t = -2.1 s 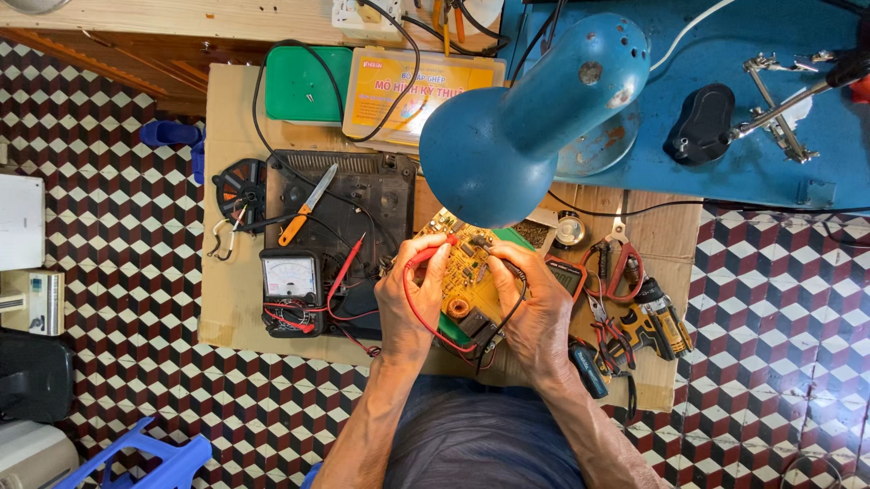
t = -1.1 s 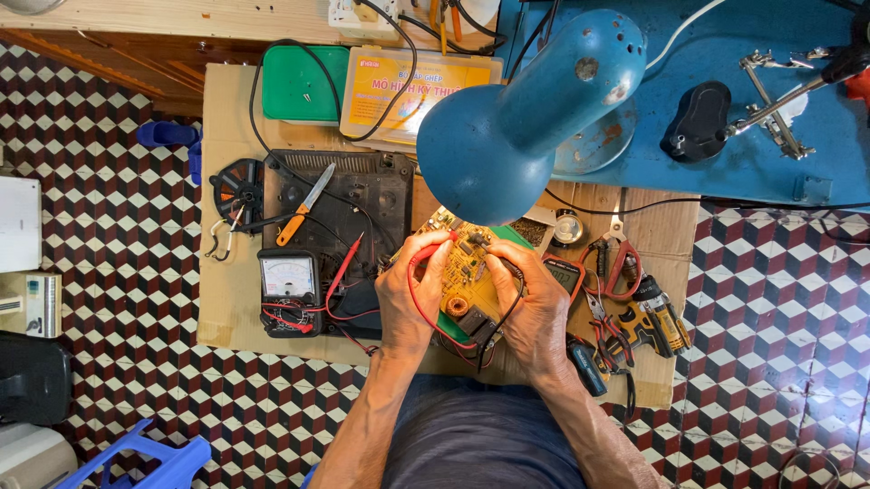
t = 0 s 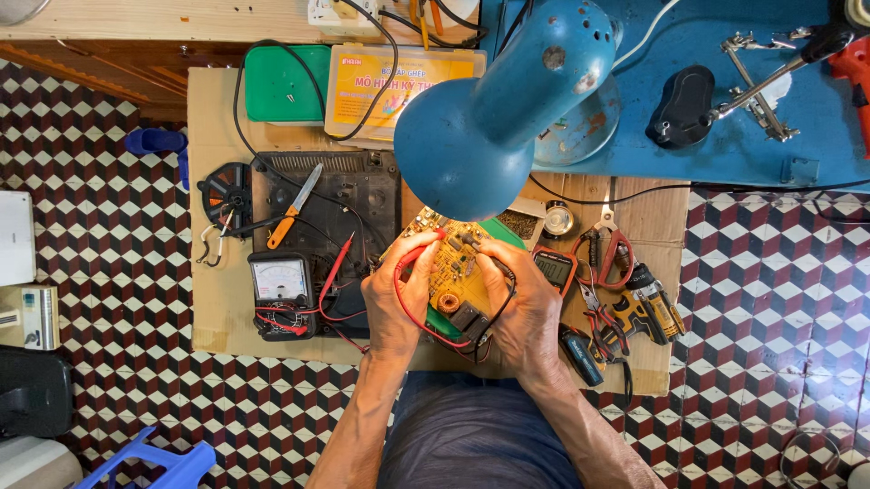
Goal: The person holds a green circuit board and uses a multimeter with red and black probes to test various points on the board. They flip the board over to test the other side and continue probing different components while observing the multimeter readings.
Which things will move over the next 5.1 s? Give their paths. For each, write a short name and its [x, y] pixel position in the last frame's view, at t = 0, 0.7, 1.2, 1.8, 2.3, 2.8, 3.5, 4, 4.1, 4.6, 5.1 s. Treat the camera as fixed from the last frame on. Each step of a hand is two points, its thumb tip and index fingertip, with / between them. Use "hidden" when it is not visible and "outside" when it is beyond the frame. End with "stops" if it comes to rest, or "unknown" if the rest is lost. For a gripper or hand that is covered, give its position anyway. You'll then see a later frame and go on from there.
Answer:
red multimeter probe: [417, 249] [419, 250] [419, 250] [425, 245] [426, 241] [420, 257] [298, 284] [279, 179] [293, 183] [278, 197] [278, 332]
black multimeter probe: [496, 261] [486, 249] [487, 250] [481, 254] [477, 251] [478, 267] [343, 315] [316, 285] [310, 279] [285, 251] [308, 384]
power plug with black cord: [343, 7] [343, 7] [343, 7] [343, 7] [343, 7] [343, 7] [343, 7] [312, 36] [321, 36] [330, 22] [263, 187]
left hand: [432, 249]/[431, 232] [434, 251]/[432, 233] [435, 251]/[433, 233] [439, 246]/[437, 228] [442, 241]/[440, 226] [433, 256]/[432, 240] [275, 252]/[272, 224] [317, 58]/[305, 20] [326, 53]/[320, 21] [332, 33]/[327, 12] [268, 199]/[263, 178]
right hand: [482, 264]/[486, 246] [478, 248]/[482, 235] [476, 250]/[479, 236] [473, 255]/[477, 240] [472, 259]/[476, 241] [474, 272]/[478, 253] [317, 313]/[317, 295] [273, 235]/[280, 208] [286, 234]/[294, 212] [278, 249]/[280, 225] [285, 377]/[284, 358]

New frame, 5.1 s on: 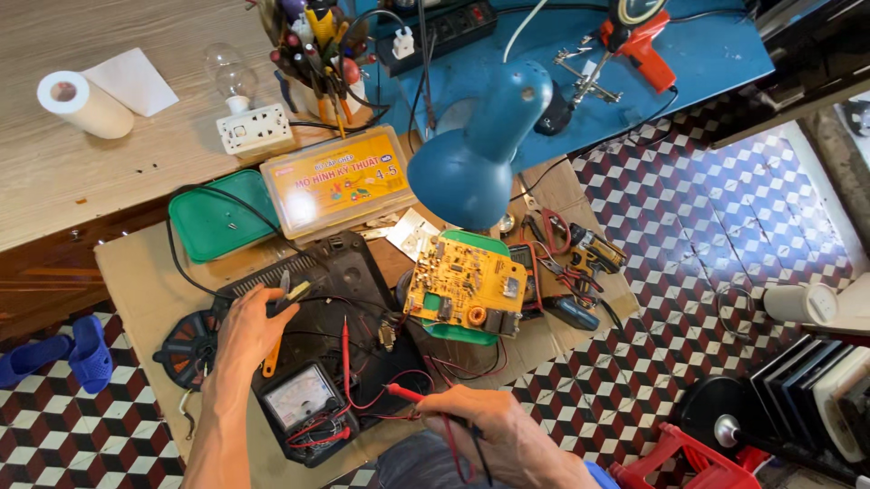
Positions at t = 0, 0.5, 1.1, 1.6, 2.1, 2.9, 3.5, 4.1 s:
green and yellow circuit board: [466, 284] [466, 284] [466, 284] [466, 284] [477, 299] [486, 295] [496, 296] [502, 305]
red multimeter probe: [406, 394] [633, 309] hidden hidden hidden hidden hidden hidden
black multimeter probe: [462, 422] [650, 320] hidden hidden hidden hidden hidden hidden
power plug with black cord: [291, 295] [348, 353] [341, 345] stops
left hand: [295, 307]/[278, 291] [362, 389]/[336, 375] [506, 410]/[497, 407] [505, 374]/[483, 367] [491, 356]/[473, 348] [499, 344]/[482, 329] [499, 303]/[488, 293] [494, 317]/[482, 308]
right hand: [438, 430]/[426, 414] [639, 327]/[630, 312] [578, 285]/[570, 279] [553, 292]/[547, 288] [564, 296]/[555, 293] [584, 315]/[580, 313] [589, 317]/[584, 311] [598, 334]/[598, 326]

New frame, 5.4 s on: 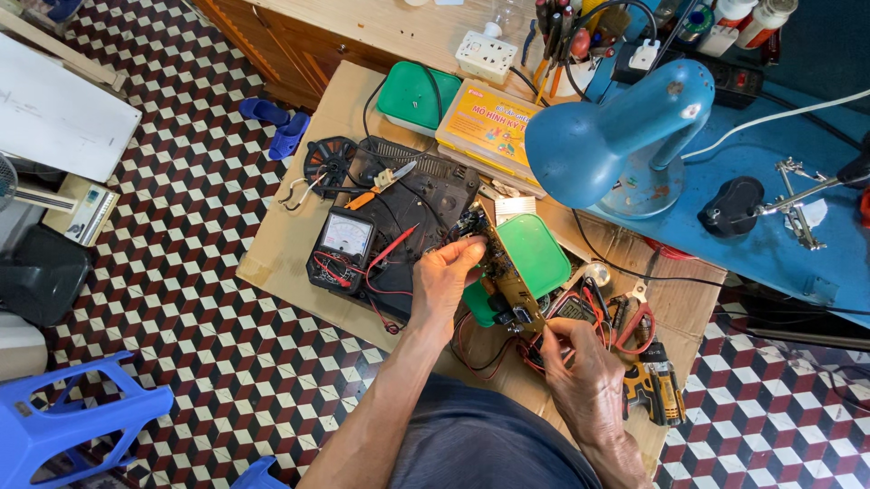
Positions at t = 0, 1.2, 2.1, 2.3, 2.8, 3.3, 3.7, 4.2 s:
green and yellow circuit board: [502, 273] [480, 276] [471, 279] [463, 280] [464, 285] [465, 283] [464, 281] [482, 270]
left hand: [480, 247]/[485, 242] [447, 254]/[455, 254] [435, 262]/[446, 257] [421, 272]/[435, 262] [422, 284]/[438, 269] [421, 278]/[437, 268] [430, 276]/[442, 265] [462, 257]/[473, 254]
right hand: [547, 334]/[555, 329] [503, 359]/[506, 348] [488, 366]/[490, 348] [482, 368]/[482, 346] [480, 375]/[477, 347] [467, 366]/[469, 343] [465, 343]/[497, 299] [477, 311]/[503, 265]

